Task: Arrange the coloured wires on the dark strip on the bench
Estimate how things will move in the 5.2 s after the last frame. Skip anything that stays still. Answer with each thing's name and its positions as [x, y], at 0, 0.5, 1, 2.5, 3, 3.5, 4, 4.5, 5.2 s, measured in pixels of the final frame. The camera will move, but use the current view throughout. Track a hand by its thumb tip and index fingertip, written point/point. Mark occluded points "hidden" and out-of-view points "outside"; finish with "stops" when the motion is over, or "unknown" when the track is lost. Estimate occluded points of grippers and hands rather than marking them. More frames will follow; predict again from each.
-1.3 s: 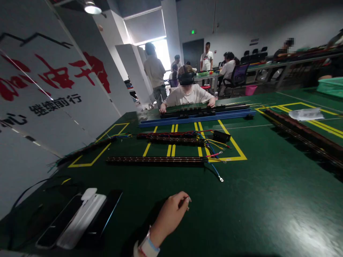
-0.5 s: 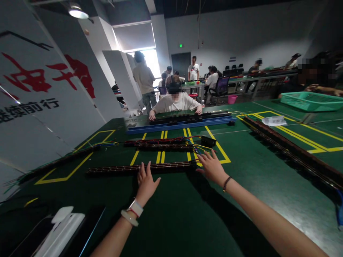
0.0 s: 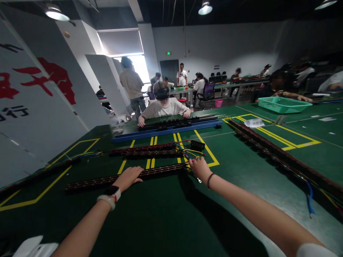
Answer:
dark strip with coloured wires: [129, 178] [136, 168] [146, 157] stops
dark strip with coloured wires: hidden hidden hidden hidden hidden [262, 163] [256, 159] [213, 155] [121, 197]
long dark strip with black tabs and copper rods: [279, 156] [279, 156] [279, 156] [287, 162] [282, 158] [281, 163] stops
left hand: [143, 180]/[144, 172] [151, 169]/[152, 156] [159, 158]/[158, 147] [154, 195]/[151, 178] [126, 228]/[121, 213] [131, 227]/[129, 214] [129, 232]/[129, 220] [143, 229]/[145, 217] outside
right hand: [194, 165]/[190, 160] [200, 157]/[195, 151] [202, 148]/[199, 142] [282, 161]/[288, 160] [277, 161]/[279, 159] [265, 174]/[273, 172] [259, 171]/[271, 175] [232, 178]/[231, 165] [130, 205]/[132, 193]

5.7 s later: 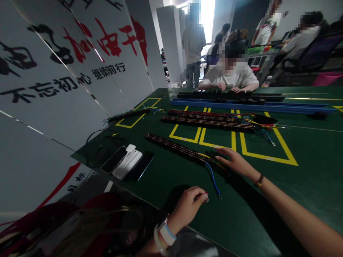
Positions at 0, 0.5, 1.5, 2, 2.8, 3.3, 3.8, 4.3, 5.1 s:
left hand: [207, 195]/[208, 201] [215, 179]/[214, 177] [220, 161]/[230, 172] [218, 162]/[223, 166] [217, 163]/[223, 167] [220, 165]/[225, 167] [216, 162]/[226, 171] [215, 163]/[224, 168] [215, 163]/[221, 168]
right hand: [217, 158]/[215, 151] [229, 164]/[223, 161] [220, 166]/[218, 167] [221, 172]/[217, 167] [223, 174]/[223, 170] [227, 164]/[226, 163] [228, 161]/[227, 158] [224, 175]/[224, 173] [228, 168]/[226, 164]

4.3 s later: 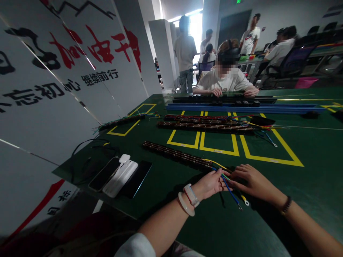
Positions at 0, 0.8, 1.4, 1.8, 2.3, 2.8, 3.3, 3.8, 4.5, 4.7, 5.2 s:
left hand: [220, 169]/[229, 175] [220, 169]/[226, 174] [220, 170]/[226, 175] [219, 170]/[226, 176] [222, 171]/[227, 177] [220, 170]/[226, 176] [221, 172]/[223, 180] [212, 173]/[210, 178] [209, 171]/[214, 178] [210, 173]/[217, 179] [215, 165]/[224, 173]
right hand: [231, 183]/[230, 179] [234, 174]/[231, 170] [234, 173]/[236, 167] [241, 168]/[241, 166] [190, 154]/[190, 155] [223, 153]/[221, 148] [228, 165]/[225, 162] [229, 166]/[225, 162] [192, 158]/[188, 152] [198, 153]/[195, 153] [241, 169]/[237, 167]

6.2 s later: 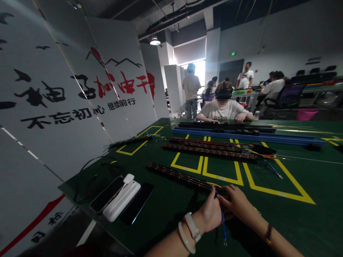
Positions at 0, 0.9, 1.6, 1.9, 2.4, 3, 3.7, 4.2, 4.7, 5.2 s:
dark strip with coloured wires: [181, 178] [181, 178] [180, 178] [179, 178] [179, 178] [180, 178] [181, 179] [178, 177] [175, 174] [175, 175]
left hand: [212, 186]/[234, 196] [221, 193]/[229, 196] [219, 192]/[228, 197] [219, 191]/[227, 196] [219, 190]/[229, 197] [220, 192]/[227, 195] [221, 193]/[230, 199] [224, 196]/[226, 200] [225, 198]/[229, 203] [223, 195]/[229, 206]
right hand: [219, 196]/[220, 190] [222, 197]/[220, 196] [220, 199]/[217, 201] [220, 198]/[218, 198] [220, 197]/[223, 204] [222, 200]/[220, 201] [224, 205]/[219, 203] [227, 206]/[223, 203] [226, 186]/[227, 186] [211, 170]/[211, 169]

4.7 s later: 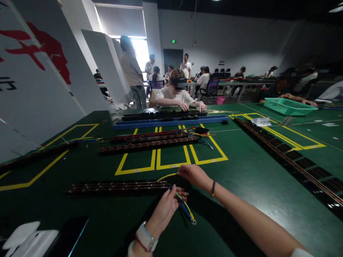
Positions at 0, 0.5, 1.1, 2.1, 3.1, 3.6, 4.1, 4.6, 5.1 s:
dark strip with coloured wires: [119, 188] [121, 187] [121, 187] [120, 188] [119, 189] [135, 185] [131, 183] [120, 188] [123, 187]
left hand: [179, 187]/[182, 189] [176, 185]/[182, 192] [177, 185]/[184, 184] [171, 192]/[176, 190] [178, 194]/[171, 204] [170, 195]/[161, 199] unknown
right hand: [179, 174]/[179, 173] [165, 162]/[165, 162] [184, 197]/[187, 197] [139, 192]/[141, 189] [183, 175]/[181, 174] [183, 174]/[181, 172] [183, 174]/[182, 173] [184, 175]/[182, 174] [183, 178]/[183, 179]

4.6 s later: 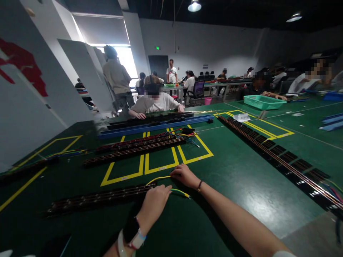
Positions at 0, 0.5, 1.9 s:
left hand: [170, 190]/[172, 186] [157, 208]/[155, 202] [169, 185]/[170, 183]
right hand: [172, 177]/[170, 176] [171, 180]/[171, 180] [170, 196]/[165, 187]

